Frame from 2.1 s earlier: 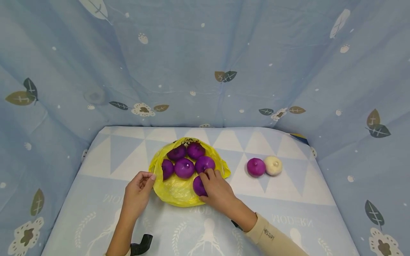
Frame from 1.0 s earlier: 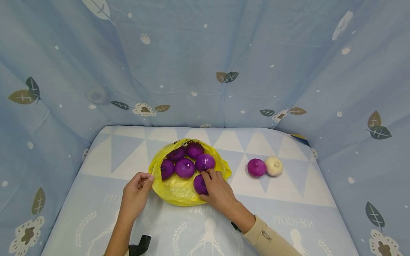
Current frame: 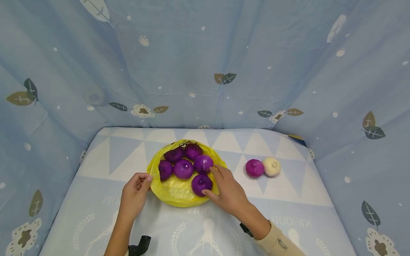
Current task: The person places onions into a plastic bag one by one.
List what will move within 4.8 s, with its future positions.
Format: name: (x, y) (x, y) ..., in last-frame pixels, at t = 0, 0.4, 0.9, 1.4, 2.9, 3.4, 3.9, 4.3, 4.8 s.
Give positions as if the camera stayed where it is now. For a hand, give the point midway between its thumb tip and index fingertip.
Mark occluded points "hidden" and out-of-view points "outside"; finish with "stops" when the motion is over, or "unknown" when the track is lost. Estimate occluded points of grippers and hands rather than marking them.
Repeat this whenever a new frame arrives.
right hand: (205, 180) (222, 175) (242, 166) (251, 165) (267, 167) stops

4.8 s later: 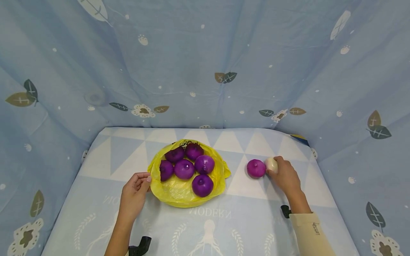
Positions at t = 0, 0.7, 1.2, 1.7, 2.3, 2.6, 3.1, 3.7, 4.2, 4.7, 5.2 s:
white onion: (272, 166) (274, 168) (274, 166) (266, 164) (241, 163) (221, 170) (190, 175) (179, 184) (175, 188) stops
right hand: (270, 165) (272, 167) (272, 166) (265, 164) (238, 166) (218, 172) (188, 178) (175, 185) (172, 189) (171, 190) (174, 185)

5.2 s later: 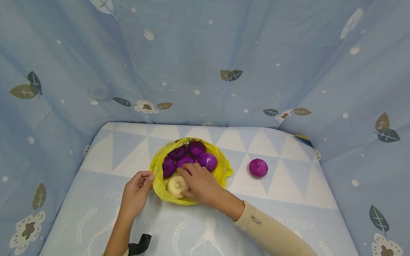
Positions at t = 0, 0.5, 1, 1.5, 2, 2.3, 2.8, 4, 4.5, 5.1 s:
magenta onion: (258, 168) (258, 168) (258, 168) (258, 168) (259, 168) (261, 169) (261, 170) (230, 163) (205, 167) (198, 167)
right hand: (177, 182) (200, 172) (239, 164) (258, 163) (257, 169) (259, 170) (260, 171) (225, 166) (200, 170) (194, 170)

